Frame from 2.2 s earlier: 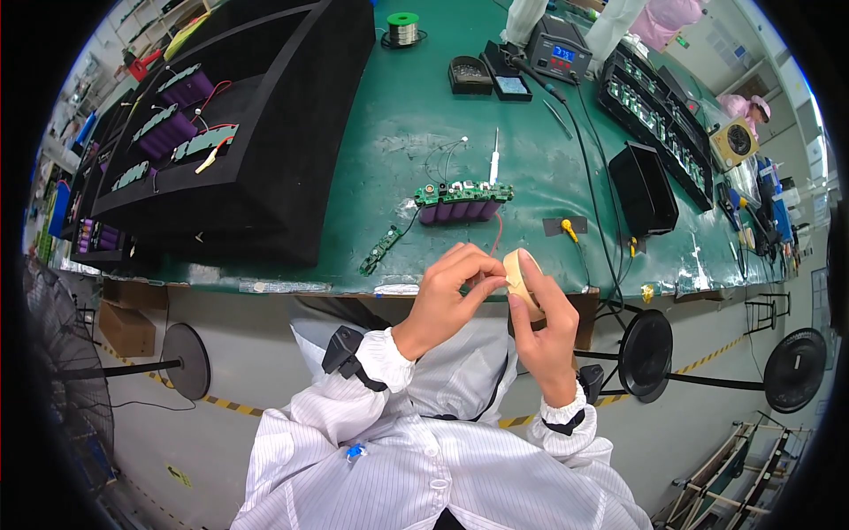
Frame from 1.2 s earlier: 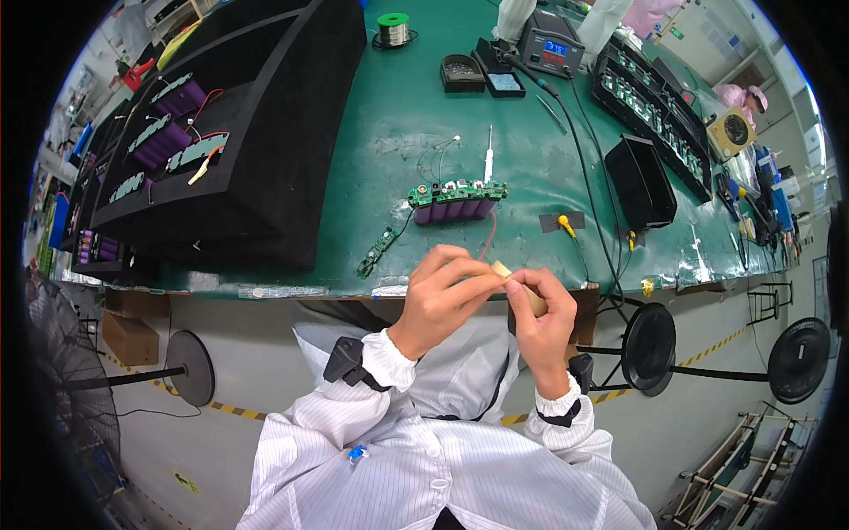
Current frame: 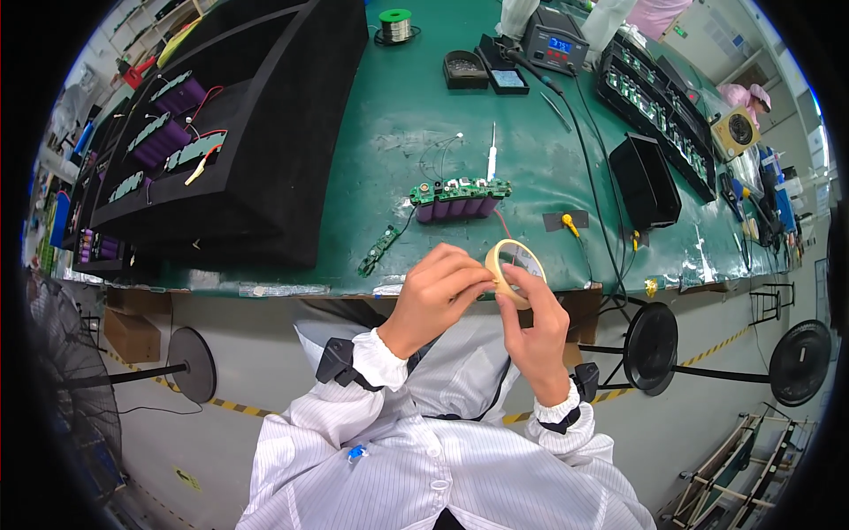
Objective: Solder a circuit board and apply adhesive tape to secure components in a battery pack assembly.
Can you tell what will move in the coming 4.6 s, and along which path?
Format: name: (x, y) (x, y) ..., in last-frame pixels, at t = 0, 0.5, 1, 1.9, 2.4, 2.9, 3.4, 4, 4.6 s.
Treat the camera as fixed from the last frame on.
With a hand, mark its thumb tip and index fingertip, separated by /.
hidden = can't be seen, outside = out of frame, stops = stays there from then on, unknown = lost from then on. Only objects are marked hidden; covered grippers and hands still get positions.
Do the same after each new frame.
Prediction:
roll of yellow masking tape: (516, 273) (521, 267) (518, 267) (517, 279) (528, 282) (581, 268) (542, 139) stops
red battery lead wire: (505, 228) (501, 229) (504, 228) (502, 235) (502, 241) (514, 246) (521, 251) (498, 234) (521, 244)
left hand: (486, 291)/(488, 277) (482, 298)/(487, 287) (483, 288)/(489, 279) (481, 292)/(485, 278) (487, 295)/(493, 288) (509, 296)/(518, 287) (489, 294)/(496, 280) (446, 292)/(450, 274) (378, 258)/(369, 250)
right hand: (504, 296)/(511, 268) (506, 294)/(514, 268) (501, 289)/(502, 270) (496, 299)/(502, 272) (513, 308)/(510, 282) (572, 293)/(569, 268) (537, 151)/(536, 134) (484, 278)/(481, 270) (436, 254)/(437, 227)

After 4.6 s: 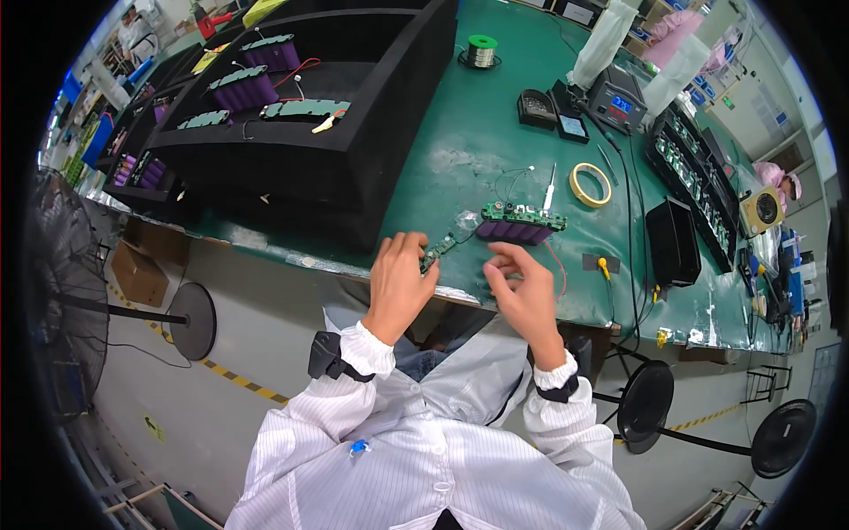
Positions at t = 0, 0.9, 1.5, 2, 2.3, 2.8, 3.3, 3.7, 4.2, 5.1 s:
narrow green circuit board: (438, 252) (455, 277) (464, 278) (462, 276) (470, 268) (486, 228) (538, 240) (538, 235) (524, 227) (518, 229)
soldering iron: (600, 127) (600, 127) (600, 127) (600, 127) (600, 127) (600, 127) (600, 127) (600, 127) (600, 127) (623, 190)
left hand: (430, 260)/(423, 251) (455, 322)/(461, 232) (467, 323)/(467, 237) (468, 333)/(464, 231) (473, 327)/(473, 218) (491, 286)/(480, 177) (534, 284)/(543, 193) (543, 287)/(531, 194) (529, 277)/(515, 191) (514, 283)/(517, 193)
right hand: (487, 268)/(492, 245) (471, 249)/(463, 249) (477, 250)/(472, 247) (486, 248)/(478, 252) (520, 248)/(517, 256) (612, 147)/(601, 151) (539, 247)/(541, 247) (546, 236)/(541, 246) (601, 137)/(590, 140) (651, 205)/(640, 196)

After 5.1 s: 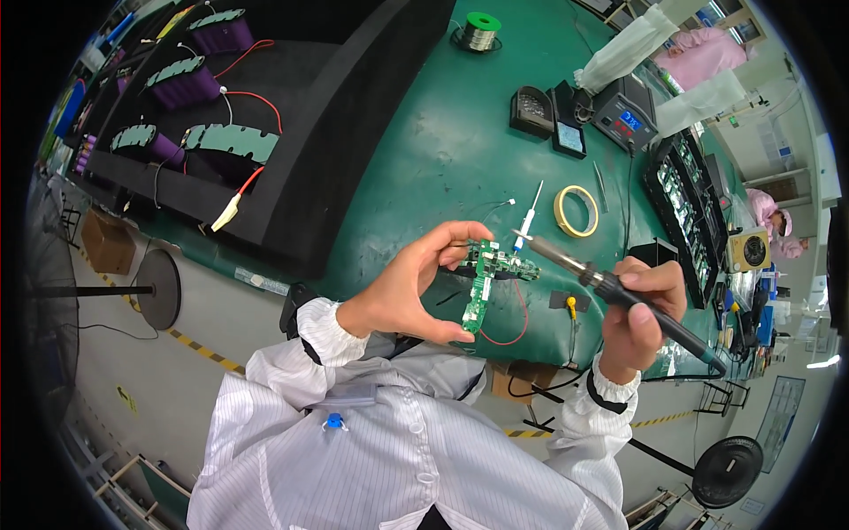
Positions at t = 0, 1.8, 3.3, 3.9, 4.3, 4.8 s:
narrow green circuit board: (480, 288) (479, 297) (456, 306) (408, 325) (390, 307) (407, 296)
soldering iron: (613, 290) (597, 281) (664, 194) (596, 119) (604, 145) (604, 145)
left hand: (466, 350)/(489, 233) (463, 347)/(496, 246) (452, 358)/(456, 242) (424, 377)/(406, 260) (408, 352)/(380, 246) (406, 320)/(406, 251)
right hand: (639, 307)/(631, 279) (619, 286)/(601, 267) (657, 169)/(651, 173) (612, 119)/(596, 116) (584, 144)/(570, 139) (565, 320)/(575, 303)

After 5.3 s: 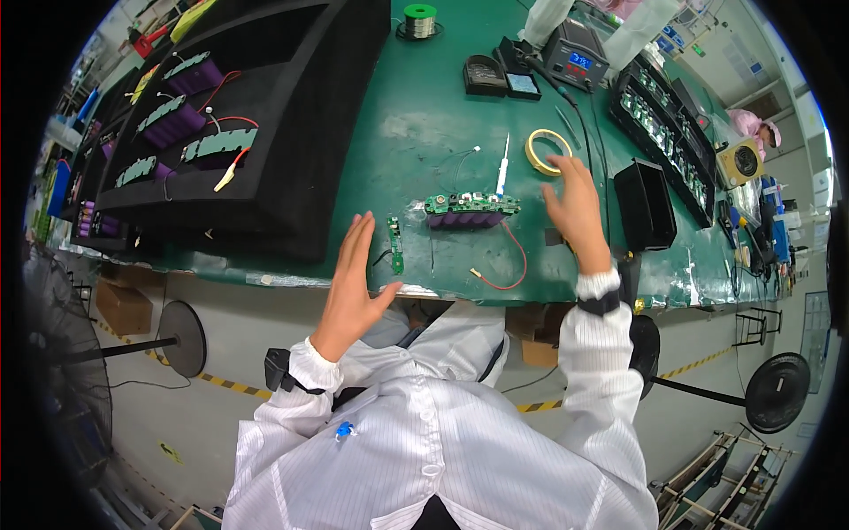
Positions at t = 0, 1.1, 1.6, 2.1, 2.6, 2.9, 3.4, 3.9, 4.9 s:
roll of yellow masking tape: (548, 151) (470, 321) (484, 274) (482, 258) (477, 259) (474, 260) (469, 262) (464, 261) (490, 260)
left hand: (398, 284)/(377, 217) (446, 362)/(445, 352) (442, 260)/(447, 247) (450, 256)/(460, 240) (478, 262)/(483, 254) (479, 255)/(487, 245) (448, 260)/(454, 244) (447, 266)/(453, 253) (444, 268)/(446, 246)
right hand: (549, 182)/(551, 159) (461, 347)/(463, 326) (471, 283)/(476, 280) (465, 260)/(468, 258) (495, 243)/(497, 237) (488, 243)/(510, 214) (459, 265)/(470, 240) (459, 286)/(474, 246) (460, 292)/(528, 240)

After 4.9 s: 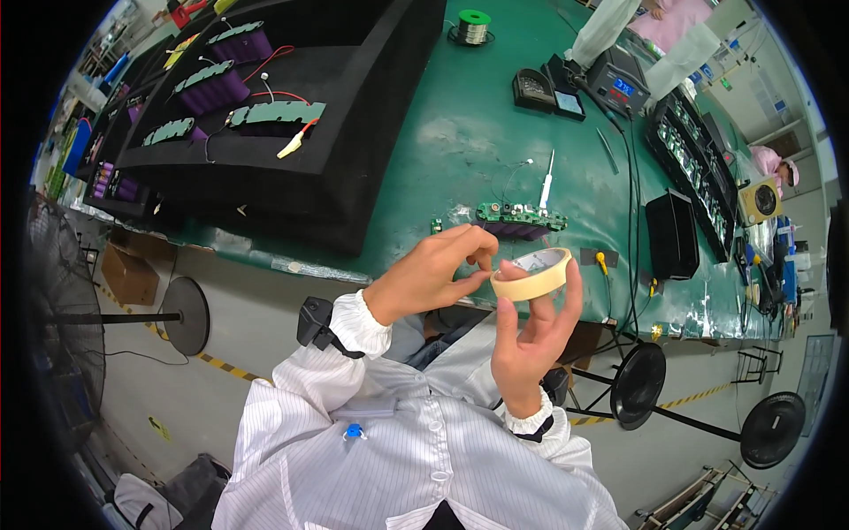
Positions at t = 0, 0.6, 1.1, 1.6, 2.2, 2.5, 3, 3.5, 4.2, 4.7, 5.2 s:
roll of yellow masking tape: (532, 273) (498, 264) (509, 262) (518, 261) (496, 295) (496, 275) (509, 270) (522, 267) (518, 272) (597, 216) (582, 194)
small piece of masking tape: hidden hidden hidden hidden hidden hidden hidden hidden hidden (467, 238) (437, 239)
left hand: (485, 276)/(490, 254) (479, 247)/(481, 228) (483, 273)/(488, 260) (476, 283)/(489, 276) (485, 255)/(485, 249) (481, 246)/(483, 240) (479, 268)/(483, 250) (478, 271)/(484, 262) (476, 277)/(482, 268) (457, 246)/(466, 235) (447, 255)/(438, 233)
right hand: (501, 302)/(572, 257) (495, 298)/(492, 275) (487, 295)/(485, 286) (491, 299)/(497, 270) (469, 344)/(481, 314) (481, 303)/(484, 282) (483, 295)/(485, 277) (494, 287)/(495, 272) (490, 293)/(493, 287) (578, 226)/(581, 220) (465, 264)/(466, 241)

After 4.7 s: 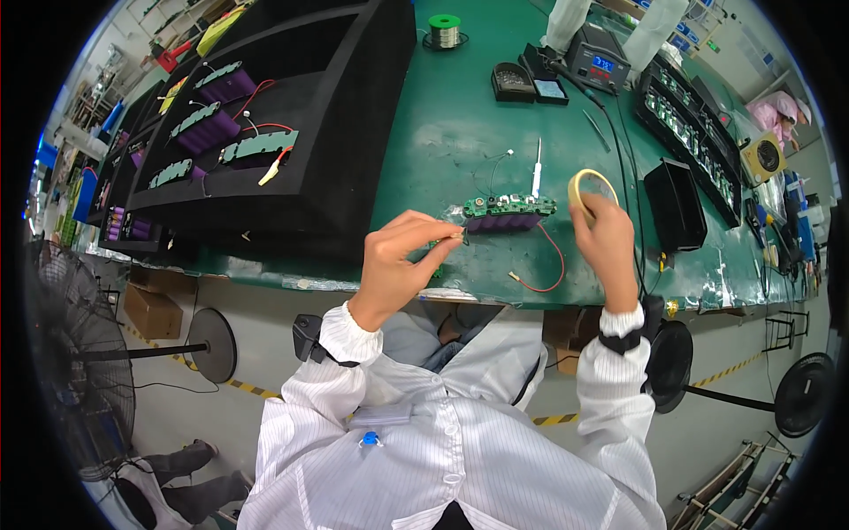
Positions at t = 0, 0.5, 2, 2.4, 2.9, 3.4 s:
roll of yellow masking tape: (593, 197) (576, 178) stops
narrow green circuit board: (439, 237) (439, 237) (439, 237) (439, 237) (434, 343) (321, 418)
small piece of masking tape: (458, 236) (429, 240) (457, 260) (466, 268) (479, 279) hidden
left hand: (452, 244)/(458, 233) (443, 254)/(431, 235) (453, 265)/(452, 246) (450, 284)/(427, 205) (465, 378)/(412, 289) (397, 424)/(285, 387)
right hand: (574, 211)/(577, 203) (461, 261)/(458, 239) (466, 266)/(468, 259) (496, 263)/(489, 249) (464, 324)/(454, 308) (359, 391)/(348, 415)

